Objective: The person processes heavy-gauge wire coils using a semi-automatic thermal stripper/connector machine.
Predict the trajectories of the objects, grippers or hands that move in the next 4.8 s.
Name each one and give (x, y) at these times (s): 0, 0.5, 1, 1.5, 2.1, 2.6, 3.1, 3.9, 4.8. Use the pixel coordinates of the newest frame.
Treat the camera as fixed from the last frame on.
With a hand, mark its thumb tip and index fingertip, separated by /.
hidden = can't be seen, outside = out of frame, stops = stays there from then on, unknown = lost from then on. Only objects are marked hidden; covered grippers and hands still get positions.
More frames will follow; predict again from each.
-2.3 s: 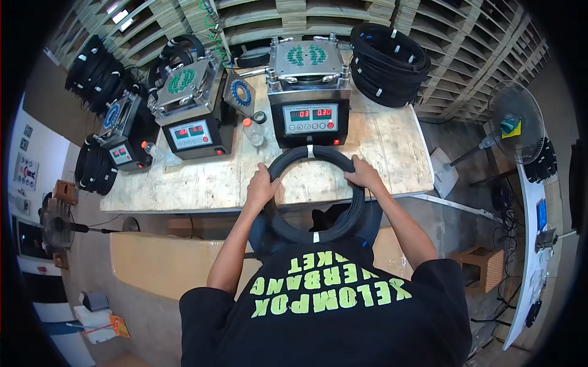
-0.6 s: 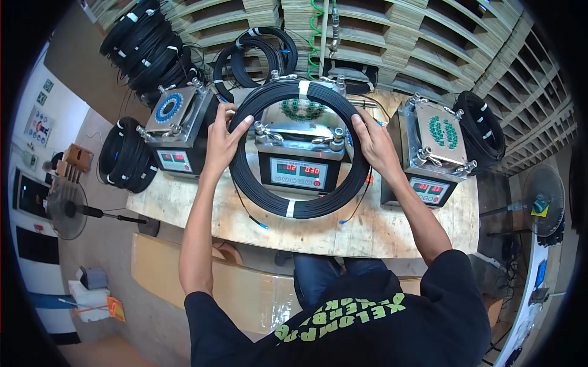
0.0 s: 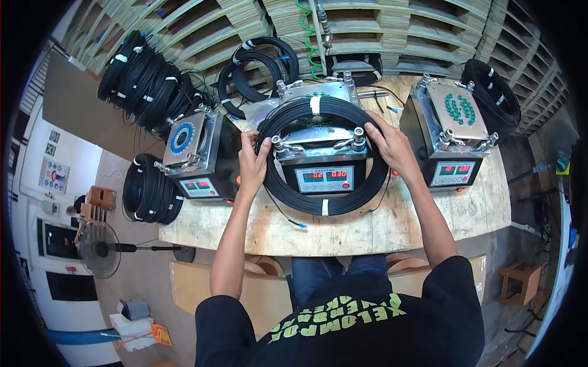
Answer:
black cable coil with white tape: (322, 156) (321, 160) (322, 161) (321, 163) (315, 170) (314, 170) (318, 160) (323, 154) (323, 150)
left hand: (269, 138)/(259, 136) (264, 145)/(258, 139) (262, 147)/(258, 142) (263, 171)/(262, 171) (307, 199)/(309, 204) (239, 169)/(240, 160) (258, 93)/(267, 80) (282, 78)/(281, 79) (285, 83)/(281, 83)
right hand: (368, 125)/(369, 112) (367, 127)/(370, 116) (367, 128)/(369, 118) (382, 156)/(386, 141) (331, 191)/(330, 192) (400, 151)/(401, 140) (383, 71)/(380, 60) (332, 67)/(332, 61) (328, 88)/(327, 85)

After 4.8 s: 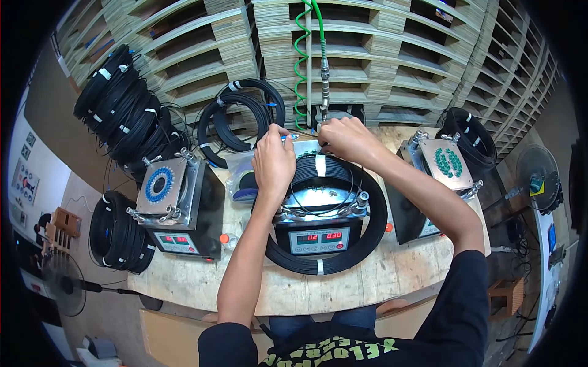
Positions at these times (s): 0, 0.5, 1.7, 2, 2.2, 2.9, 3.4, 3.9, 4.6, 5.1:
left hand: (287, 138)/(283, 138) (295, 137)/(288, 137) (307, 150)/(302, 144) (302, 155)/(302, 147) (302, 151)/(303, 141) (307, 150)/(303, 144) (314, 156)/(327, 140) (316, 155)/(329, 148) stops
right hand: (330, 147)/(330, 144) (325, 149)/(320, 146) (347, 136)/(342, 140) (348, 137)/(343, 139) (349, 138)/(343, 139) (350, 136)/(344, 138) (338, 130)/(348, 117) (343, 123)/(345, 120) (340, 125)/(344, 122) (350, 127)/(345, 117)

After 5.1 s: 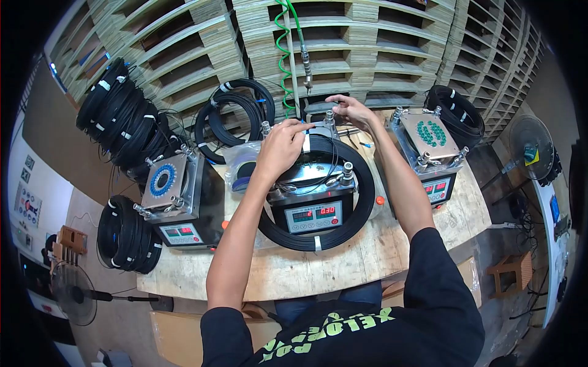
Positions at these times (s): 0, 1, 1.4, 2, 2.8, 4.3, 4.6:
left hand: (298, 134)/(308, 125) (287, 123)/(282, 121) (259, 117)/(262, 124) (254, 120)/(256, 121) (261, 184)/(260, 186) (260, 197)/(253, 193) (258, 192)/(248, 178)
right hand: (332, 110)/(327, 102) (330, 137)/(332, 119) (331, 137)/(335, 116) (333, 136)/(337, 117) (346, 130)/(343, 121) (359, 176)/(364, 162) (364, 175)/(370, 171)

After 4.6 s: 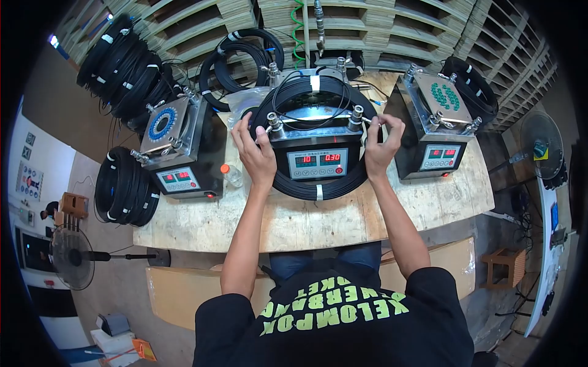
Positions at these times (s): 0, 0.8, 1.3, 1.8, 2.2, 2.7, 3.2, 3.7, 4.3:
left hand: (260, 128)/(250, 115) (261, 129)/(251, 120) (262, 129)/(251, 120) (262, 132)/(251, 121) (263, 132)/(252, 120) (261, 135)/(250, 123) (262, 138)/(249, 125) (263, 141)/(254, 138) (234, 97)/(241, 102)
right hand: (374, 121)/(381, 117) (372, 128)/(378, 118) (365, 130)/(384, 115) (335, 173)/(349, 144) (339, 171)/(353, 144) (380, 118)/(376, 114) (383, 119)/(374, 121) (378, 133)/(382, 121) (385, 87)/(383, 95)

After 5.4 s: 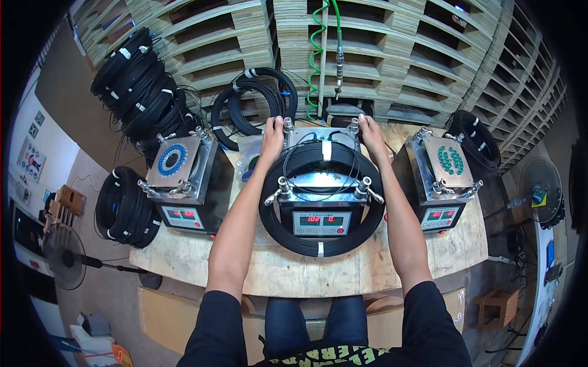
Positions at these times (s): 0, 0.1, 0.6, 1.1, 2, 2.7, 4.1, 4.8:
left hand: (278, 116)/(280, 124) (279, 116)/(281, 123) (286, 126)/(279, 119) (283, 125)/(283, 117) (284, 136)/(292, 115) (283, 134)/(291, 115) (286, 132)/(289, 115) (289, 131)/(289, 118)
right hand: (361, 115)/(357, 124) (360, 115)/(356, 124) (358, 115)/(362, 112) (360, 121)/(361, 113) (358, 132)/(355, 109) (355, 130)/(355, 109) (358, 125)/(358, 115) (354, 125)/(357, 117)

